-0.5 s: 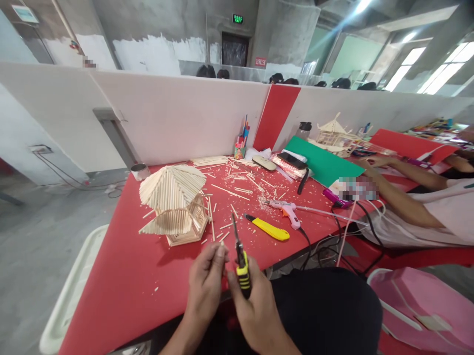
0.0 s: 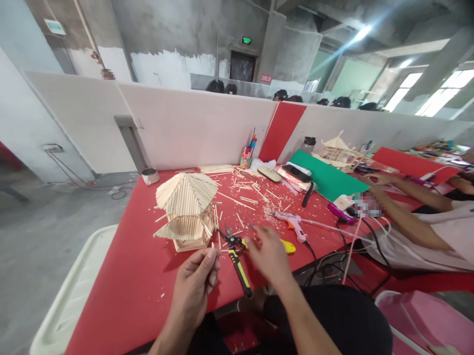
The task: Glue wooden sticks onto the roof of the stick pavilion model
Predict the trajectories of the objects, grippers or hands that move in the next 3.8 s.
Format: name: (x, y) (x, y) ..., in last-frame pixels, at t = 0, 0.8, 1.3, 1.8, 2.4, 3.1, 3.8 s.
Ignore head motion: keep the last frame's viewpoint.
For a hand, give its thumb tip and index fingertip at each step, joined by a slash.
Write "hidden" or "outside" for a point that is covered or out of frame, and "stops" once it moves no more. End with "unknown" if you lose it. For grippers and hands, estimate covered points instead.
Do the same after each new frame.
pink hot glue gun: (291, 220) (299, 210) (250, 213) (246, 215) (246, 214) (242, 215) (244, 220)
short wooden stick: (213, 248) (207, 237) (208, 233) (213, 234) (213, 233) (208, 244) (209, 244)
left hand: (215, 250)/(219, 256) (209, 245)/(209, 254) (207, 241)/(209, 247) (211, 238)/(210, 245) (211, 240)/(212, 249) (210, 247)/(213, 257) (211, 247)/(212, 255)
right hand: (254, 237)/(259, 225) (287, 227)/(291, 227) (241, 228)/(256, 229) (243, 227)/(254, 223) (247, 226)/(256, 222) (242, 227)/(252, 222) (245, 233)/(255, 224)

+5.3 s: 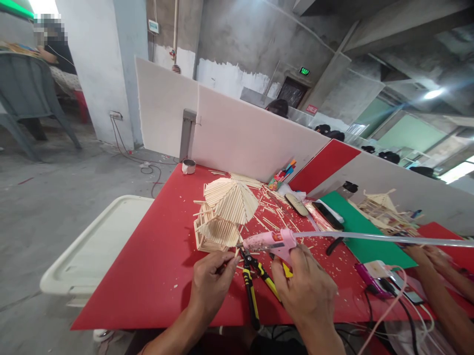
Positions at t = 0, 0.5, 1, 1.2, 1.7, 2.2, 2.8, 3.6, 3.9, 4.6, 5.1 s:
pink hot glue gun: (276, 242) (276, 242) (277, 240) (280, 238) (281, 238) (284, 240) stops
short wooden stick: (237, 252) (236, 251) (238, 252) (239, 249) (243, 245) (246, 244) (246, 244) (248, 243) stops
left hand: (238, 258)/(241, 260) (241, 257)/(239, 260) (244, 256)/(241, 261) (241, 252)/(241, 260) (241, 248)/(240, 256) (243, 249)/(241, 257) (246, 248)/(244, 254) (249, 245)/(244, 254) (250, 247)/(244, 252) (249, 243)/(243, 251) (246, 244)/(241, 252)
right hand: (279, 255)/(284, 249) (279, 254)/(284, 247) (281, 253)/(285, 249) (282, 251)/(287, 250) (282, 249)/(287, 250) (285, 252)/(291, 250) (289, 255)/(294, 255) (288, 253)/(294, 249) stops

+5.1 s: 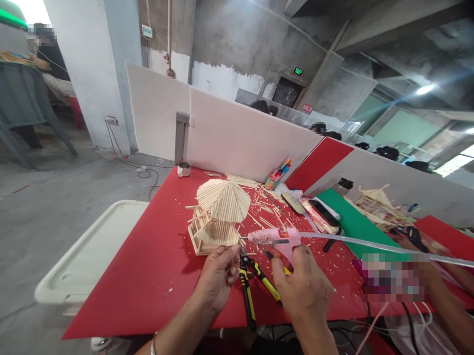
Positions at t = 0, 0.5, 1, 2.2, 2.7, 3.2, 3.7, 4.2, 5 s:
yellow and black cutting snips: (247, 269) (247, 269) (247, 269) (247, 269) (247, 269) (247, 269) (247, 269) (247, 269) (258, 265)
pink hot glue gun: (280, 239) (278, 239) (277, 239) (266, 251) (260, 249) (272, 253) (304, 255) (305, 260) (306, 260)
short wooden stick: (241, 242) (240, 243) (239, 243) (207, 247) (204, 246) hidden hidden hidden hidden
left hand: (239, 246)/(235, 254) (237, 248)/(233, 253) (237, 250)/(233, 254) (211, 252)/(208, 244) (213, 249)/(212, 243) (224, 261)/(220, 250) (221, 267)/(209, 290) (237, 276)/(238, 280) (233, 271)/(237, 271)
right hand: (280, 252)/(289, 252) (279, 251)/(286, 252) (278, 252)/(285, 252) (261, 262)/(272, 264) (255, 261)/(267, 259) (266, 264)/(279, 265) (301, 268)/(303, 264) (308, 269)/(315, 267) (254, 288)/(253, 290)

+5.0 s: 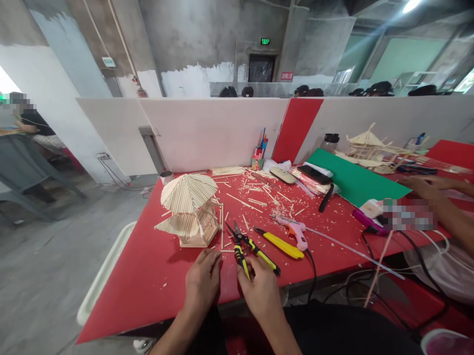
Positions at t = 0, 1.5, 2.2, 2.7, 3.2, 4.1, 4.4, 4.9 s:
yellow and black cutting snips: (242, 246) (247, 239) (247, 239) (246, 239) (252, 258) (235, 263) (237, 271) (243, 275)
short wooden stick: hidden (211, 268) (226, 247) (224, 241) (223, 244) (221, 248) (221, 248) (224, 253)
left hand: (218, 257)/(224, 257) (210, 265)/(209, 278) (227, 251)/(226, 255) (225, 245)/(224, 248) unknown
right hand: (242, 267)/(242, 269) (215, 265)/(214, 270) (258, 259)/(274, 236) (249, 261)/(262, 239) (245, 291)/(231, 273) (246, 300)/(252, 258) (247, 309)/(247, 265) (247, 297)/(238, 279)

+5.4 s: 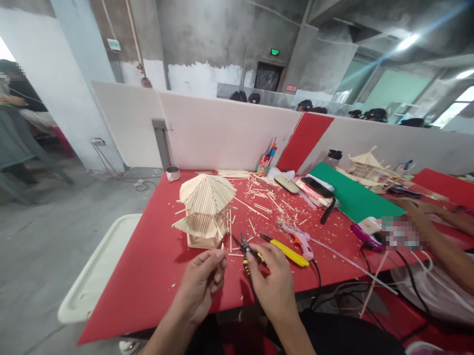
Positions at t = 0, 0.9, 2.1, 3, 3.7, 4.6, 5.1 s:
yellow and black cutting snips: (248, 253) (239, 260) (239, 260) (251, 256) (257, 259) (257, 261) (258, 266)
short wooden stick: (222, 248) (219, 243) (225, 255) (241, 246) (247, 235) (248, 239) (249, 240)
left hand: (226, 250)/(223, 262) (218, 247)/(219, 256) (225, 259)/(226, 267) (245, 249)/(242, 255) (252, 239)/(248, 241) (251, 245)/(253, 248) (253, 247)/(254, 254)
right hand: (249, 257)/(249, 246) (223, 239)/(219, 246) (247, 263)/(246, 253) (251, 300)/(264, 257) (259, 306)/(260, 263) (258, 303)/(263, 261) (257, 307)/(261, 266)

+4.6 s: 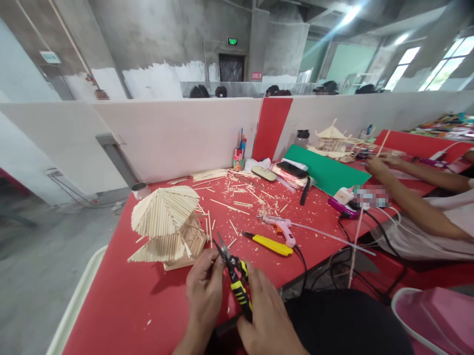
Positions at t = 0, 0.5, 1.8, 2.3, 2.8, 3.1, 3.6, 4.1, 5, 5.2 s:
yellow and black cutting snips: (236, 272) (236, 278) (171, 298) stops
pink hot glue gun: (281, 224) (281, 224) (281, 224) (283, 227) (277, 218) (238, 227) (212, 233) (206, 232) stops
short wooden stick: (221, 251) (221, 253) (202, 271) (186, 264) (187, 256) (189, 254) (193, 256) hidden hidden hidden
left hand: (224, 258)/(227, 260) (225, 260)/(228, 267) (197, 279)/(204, 282) (186, 274)/(190, 281) (185, 264)/(186, 270) (189, 261)/(186, 271) (193, 258)/(189, 267) (193, 260)/(189, 267) stops
right hand: (247, 313)/(245, 266) (247, 318)/(245, 272) (218, 258)/(216, 264) (287, 236)/(289, 238) (269, 241)/(275, 237) (225, 257)/(238, 248) (199, 252)/(207, 247) (196, 253)/(203, 249) stops

